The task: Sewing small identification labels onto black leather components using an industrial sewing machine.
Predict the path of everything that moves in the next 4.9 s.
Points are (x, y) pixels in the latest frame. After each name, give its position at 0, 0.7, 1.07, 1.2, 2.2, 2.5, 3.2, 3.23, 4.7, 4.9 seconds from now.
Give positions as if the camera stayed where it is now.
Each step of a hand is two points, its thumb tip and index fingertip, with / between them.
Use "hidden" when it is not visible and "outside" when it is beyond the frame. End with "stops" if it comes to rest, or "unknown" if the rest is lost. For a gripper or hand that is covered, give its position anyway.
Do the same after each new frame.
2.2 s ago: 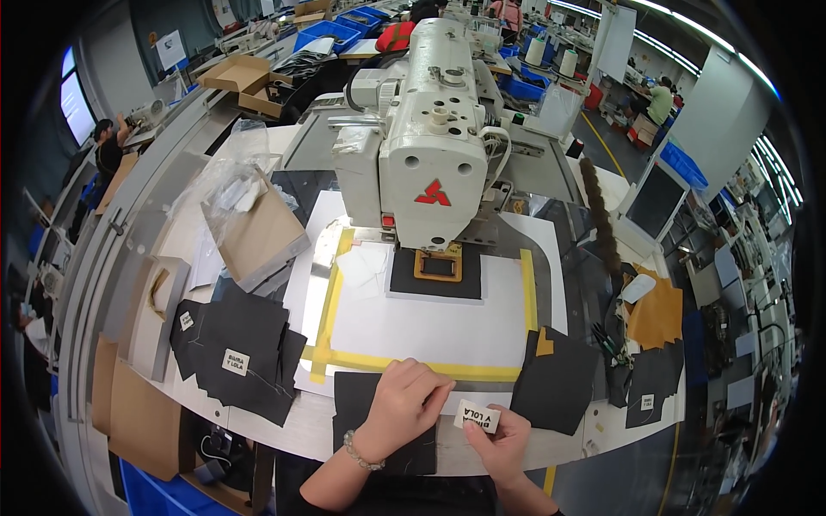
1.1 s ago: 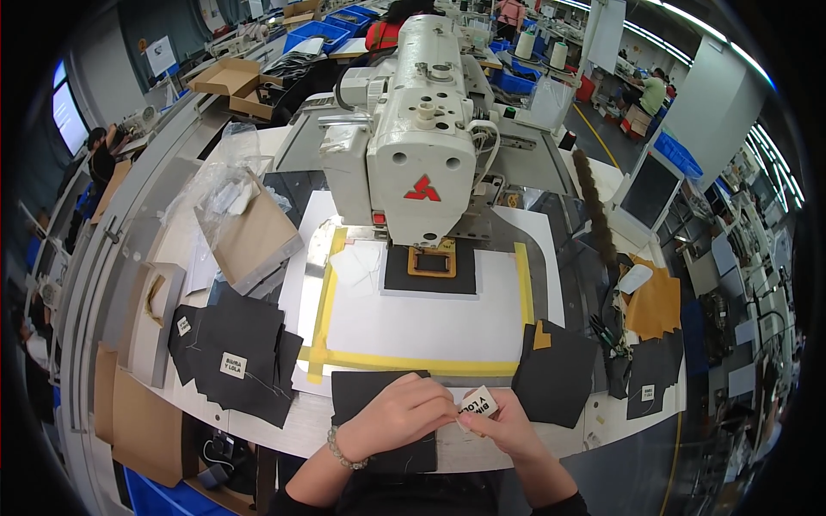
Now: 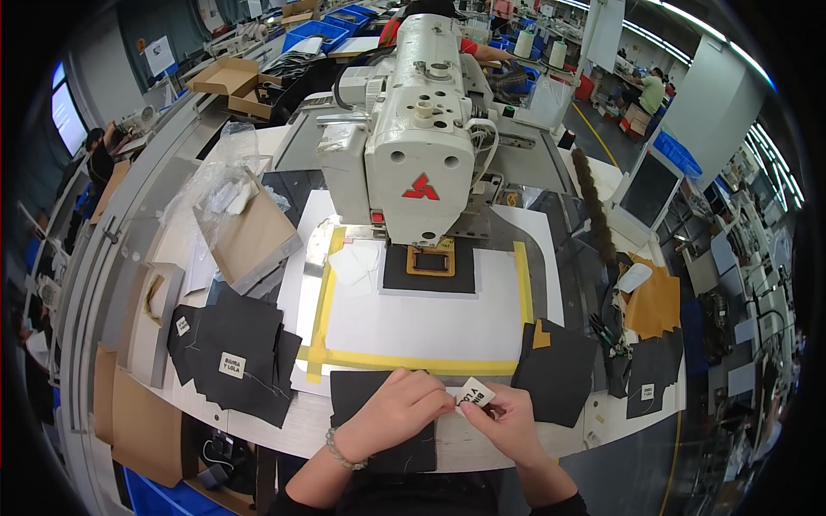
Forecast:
white BIMBA Y LOLA label: (474, 395) (487, 377) (473, 401) (473, 400) (462, 320) (446, 294) (431, 263) stops
left hand: (448, 411)/(449, 403) (470, 485)/(465, 480) (464, 419)/(464, 401) (474, 404)/(478, 384) (443, 323)/(444, 318) (425, 302)/(432, 299) (434, 310)/(430, 270) stops
right hand: (462, 406)/(462, 405) (479, 385)/(480, 384) (469, 415)/(471, 412) (465, 416)/(485, 422) (473, 333)/(473, 328) (458, 291)/(456, 289) (442, 258)/(448, 256) (442, 258)/(448, 255) (453, 264)/(455, 257) (446, 261)/(449, 258)

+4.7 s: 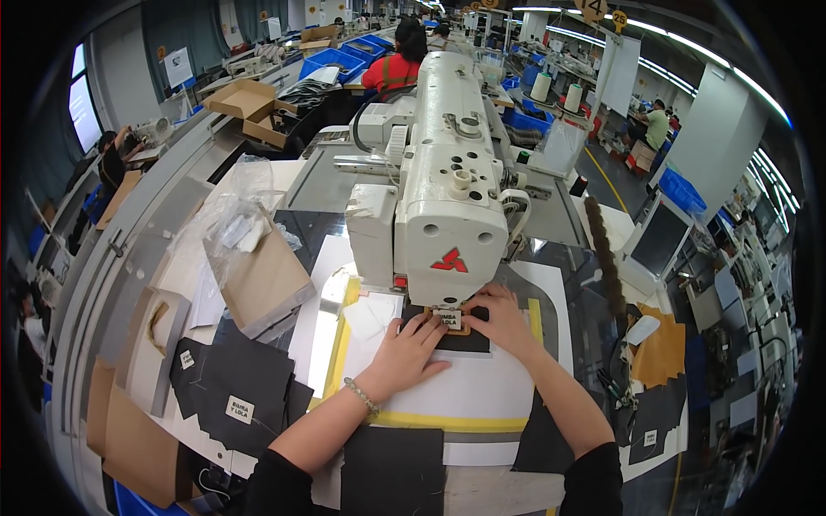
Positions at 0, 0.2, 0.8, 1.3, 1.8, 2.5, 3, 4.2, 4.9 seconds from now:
left hand: (447, 363)/(443, 327) (447, 363)/(443, 327) (448, 362)/(445, 327) (447, 362)/(444, 327) (448, 362)/(444, 327) (449, 363)/(447, 329) (429, 344)/(420, 307) (424, 340)/(422, 302) (410, 327)/(416, 300)
right hand: (467, 319)/(469, 312) (459, 316)/(463, 312) (482, 332)/(470, 330) (471, 320)/(471, 315) (472, 319)/(465, 313) (477, 328)/(474, 322) (455, 345)/(441, 324) (460, 345)/(445, 326) (458, 338)/(444, 320)

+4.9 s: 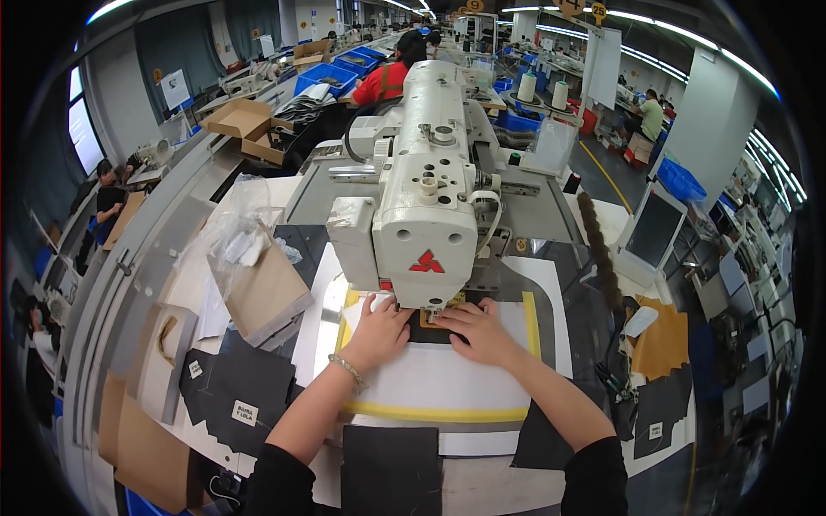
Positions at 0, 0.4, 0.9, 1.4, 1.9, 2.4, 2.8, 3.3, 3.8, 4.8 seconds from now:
white BIMBA Y LOLA label: (439, 315) (440, 310) (421, 315) (421, 315) (411, 317) (414, 317) (414, 318) (416, 320) (417, 321) (418, 312)
black fabric panel: (436, 322) (437, 319) (440, 316) (417, 324) (420, 327) (422, 328) (423, 328) (423, 330) (420, 330) (422, 320)
left hand: (406, 330)/(411, 304) (404, 320)/(406, 308) (404, 320)/(408, 306) (379, 326)/(392, 302) (405, 342)/(420, 327) (405, 338)/(419, 327) (409, 337)/(426, 328) (409, 338)/(423, 329) (406, 339)/(424, 330) (386, 328)/(405, 317)
right hand: (453, 339)/(438, 322) (455, 331)/(442, 315) (463, 343)/(453, 330) (439, 355)/(436, 344) (440, 357)/(438, 345) (442, 357)/(441, 347) (444, 358)/(446, 357) (444, 357)/(447, 358) (442, 360)/(446, 361) (438, 349)/(444, 352)

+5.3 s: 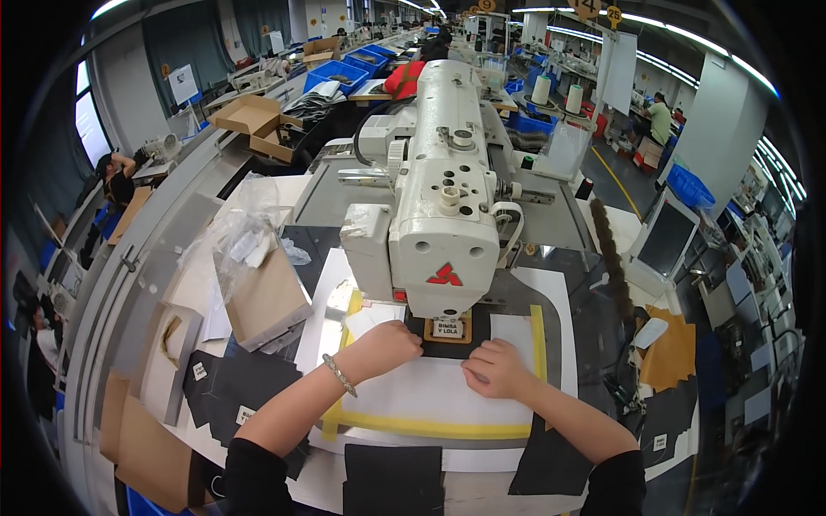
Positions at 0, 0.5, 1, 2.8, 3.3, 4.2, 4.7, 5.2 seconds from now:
white BIMBA Y LOLA label: (448, 329) (448, 329) (445, 354) hidden hidden (432, 439) (372, 435) (310, 425)
black fabric panel: (448, 335) (450, 336) (446, 356) (386, 387) (363, 360) (415, 430) (396, 401) (396, 409)
dark thread snips: (616, 393) (616, 393) (616, 393) (613, 393) (636, 369) (456, 374) (510, 360) (557, 365)
left hand: (403, 352)/(409, 351) (422, 354)/(424, 352) (419, 375)/(430, 366) (365, 369)/(364, 352) (342, 355)/(335, 354) (436, 471)/(450, 463) (367, 377)/(365, 380) (378, 402)/(392, 370)
right hand: (467, 368)/(471, 370) (471, 364)/(479, 355) (482, 380)/(478, 372) (608, 400)/(617, 386) (627, 382)/(632, 377) (467, 376)/(449, 362) (512, 368)/(513, 344) (560, 371)/(565, 351)

